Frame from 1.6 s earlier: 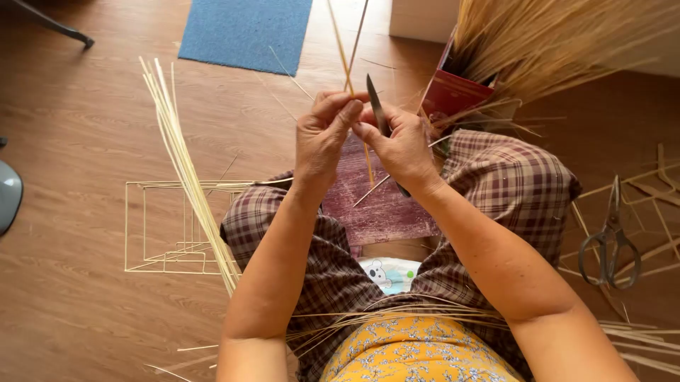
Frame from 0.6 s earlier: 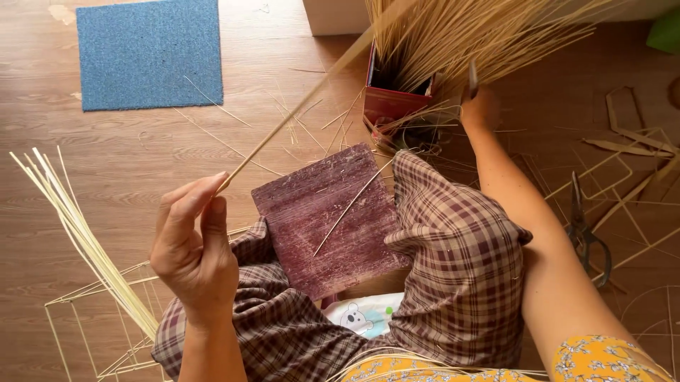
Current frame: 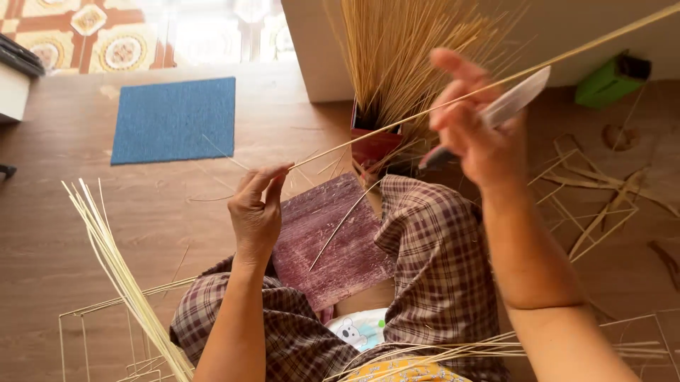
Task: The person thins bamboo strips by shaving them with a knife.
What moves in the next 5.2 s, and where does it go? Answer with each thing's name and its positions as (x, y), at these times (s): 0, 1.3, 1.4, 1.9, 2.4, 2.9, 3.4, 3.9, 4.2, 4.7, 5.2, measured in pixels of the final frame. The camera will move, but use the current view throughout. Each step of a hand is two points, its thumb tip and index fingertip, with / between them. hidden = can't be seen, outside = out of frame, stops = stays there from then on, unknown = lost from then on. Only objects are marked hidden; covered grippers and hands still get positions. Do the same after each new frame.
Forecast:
knife with black handle: (489, 117) (441, 143) (438, 145) (317, 330) (305, 378) (310, 347) (310, 380) (310, 380) (310, 381) (311, 356) (309, 367)
thin bamboo strip: (467, 95) (324, 110) (257, 125) (263, 250) (276, 294) (283, 341) (279, 348) (281, 355) (280, 362) (291, 365) (283, 367)
left hand: (283, 175)/(288, 162) (233, 202)/(240, 195) (225, 203)/(233, 191) (248, 340)/(261, 318) outside/(272, 381) outside outside outside outside outside outside

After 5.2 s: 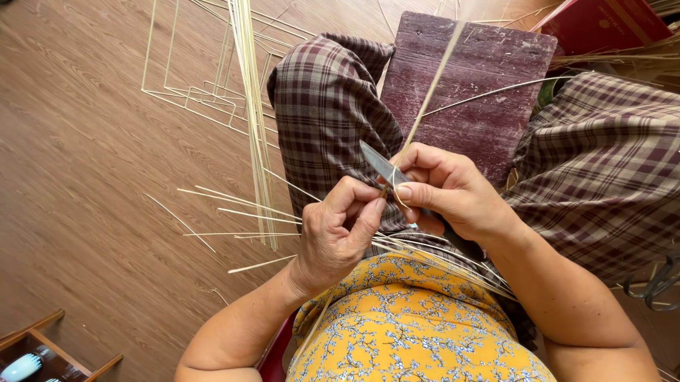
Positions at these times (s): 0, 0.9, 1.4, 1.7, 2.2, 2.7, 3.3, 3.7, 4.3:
knife with black handle: (416, 196) (432, 174) (419, 189) (421, 177) (416, 199) (412, 200) (415, 185) (449, 154) (452, 161)
thin bamboo strip: (391, 178) (395, 187) (383, 186) (382, 187) (376, 190) (375, 192) (376, 195) (393, 195) (389, 184)
left hand: (380, 201)/(378, 202) (377, 223)/(373, 219) (379, 197)/(379, 203) (371, 208)/(369, 213) (367, 206)/(371, 210) (366, 207)/(367, 215) (365, 218)/(365, 224) (373, 226)/(376, 224) (371, 210)/(376, 209)
right hand: (399, 191)/(389, 180) (423, 161)/(412, 158) (398, 179)/(389, 165) (408, 167)/(398, 162) (398, 184)/(380, 154) (395, 188)/(381, 171) (404, 172)/(397, 165) (435, 136)/(427, 130) (438, 138)/(420, 126)

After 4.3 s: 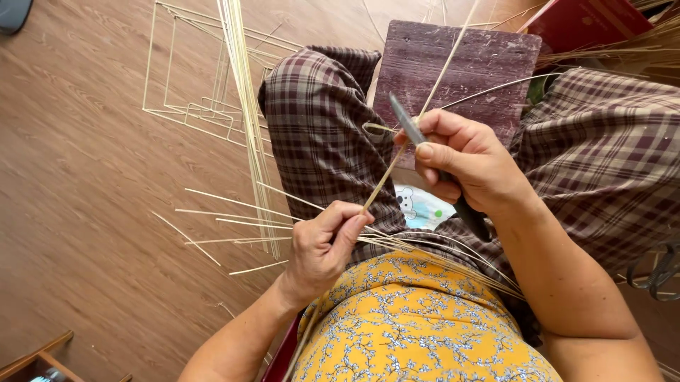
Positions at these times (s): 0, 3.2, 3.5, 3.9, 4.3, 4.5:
knife with black handle: (436, 167) (588, 279) (486, 257) (490, 231) (492, 227) (496, 226)
small bunch of shaved bamboo strips: (382, 239) (395, 223) (393, 230) stops
left hand: (362, 217)/(367, 216) (418, 238)/(425, 228) (340, 190)/(351, 169) (248, 78)/(243, 88) (247, 82)/(246, 89) (244, 84)/(242, 93)
right hand: (420, 145)/(404, 135) outside/(673, 244) (477, 222)/(452, 186) (487, 214)/(464, 183) (490, 208)/(469, 177) (493, 205)/(472, 175)

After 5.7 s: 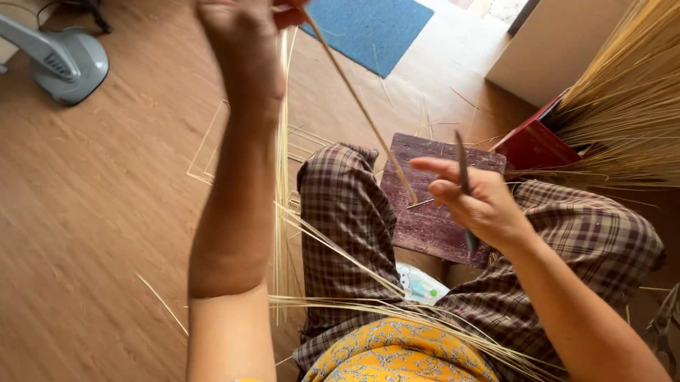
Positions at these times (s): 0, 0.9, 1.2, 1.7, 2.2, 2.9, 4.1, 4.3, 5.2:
knife with black handle: (465, 189) (494, 157) (488, 163) (475, 163) (471, 164) (473, 164) (483, 163) stops
thin bamboo strip: (351, 90) (473, 118) (466, 110) (466, 115) (462, 115) (466, 120) (469, 108) (469, 103) (477, 99)
left hand: outside (480, 155)/(493, 146) (462, 118)/(468, 107) (463, 123)/(468, 106) (461, 123)/(468, 107) (458, 121)/(465, 108) (460, 127)/(468, 114) (459, 125)/(467, 114) (463, 131)/(472, 116)
right hand: (437, 184)/(421, 162) (485, 132)/(474, 154) (519, 133)/(474, 117) (488, 150)/(476, 114) (481, 151)/(469, 117) (479, 146)/(469, 112) (486, 145)/(474, 108) (486, 142)/(473, 107) (489, 136)/(477, 103)

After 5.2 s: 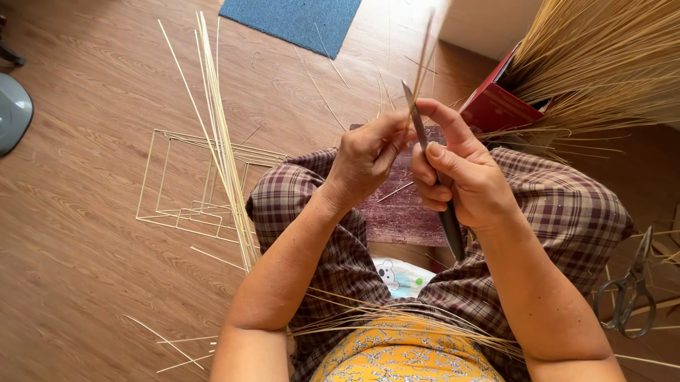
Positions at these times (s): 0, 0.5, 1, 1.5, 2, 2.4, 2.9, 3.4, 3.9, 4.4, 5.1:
knife with black handle: (432, 170) (434, 170) (425, 174) (423, 174) (426, 172) (434, 168) (455, 180) (369, 220) (456, 228) (499, 294) (585, 330)
thin bamboo strip: (414, 101) (416, 100) (404, 101) (392, 116) (283, 88) (181, 97) (30, 133) (127, 237) (195, 235) (372, 291) hidden
left hand: (408, 134)/(413, 118) (408, 135)/(415, 120) (401, 129)/(409, 112) (403, 124)/(400, 96) (328, 98)/(335, 94) outside/(23, 100) outside outside (92, 234)/(97, 218) (287, 314)/(299, 313) (366, 320)/(373, 310)
right hand: (433, 145)/(415, 106) (439, 144)/(421, 104) (425, 147)/(410, 110) (414, 145)/(400, 110) (405, 137)/(394, 110) (416, 133)/(408, 111) (440, 128)/(442, 114) (343, 229)/(352, 170) (434, 228)/(449, 220) (487, 305)/(497, 292) (576, 343)/(581, 327)

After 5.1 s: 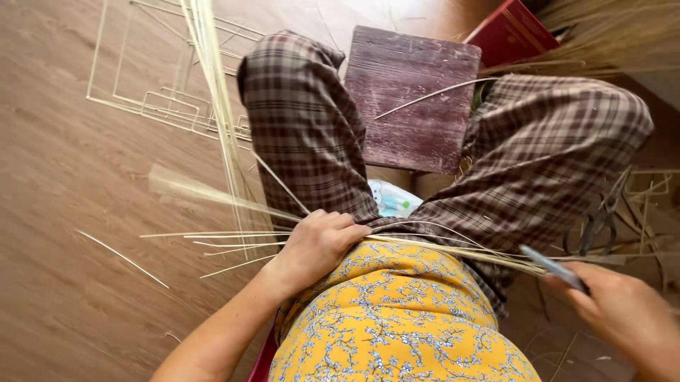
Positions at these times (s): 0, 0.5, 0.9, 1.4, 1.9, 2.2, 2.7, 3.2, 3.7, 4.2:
knife with black handle: (563, 274) (525, 251) (492, 231) (491, 222) (506, 218) (538, 208) (503, 84) (483, 42) (478, 22) (495, 3)
thin bamboo strip: hidden hidden hidden (224, 65) (167, 62) outside (184, 31) outside (475, 27) outside
left hand: (359, 241)/(367, 232) (352, 226)/(362, 201) (211, 60)/(211, 68) (220, 64)/(222, 71) (168, 66)/(170, 67) outside unknown

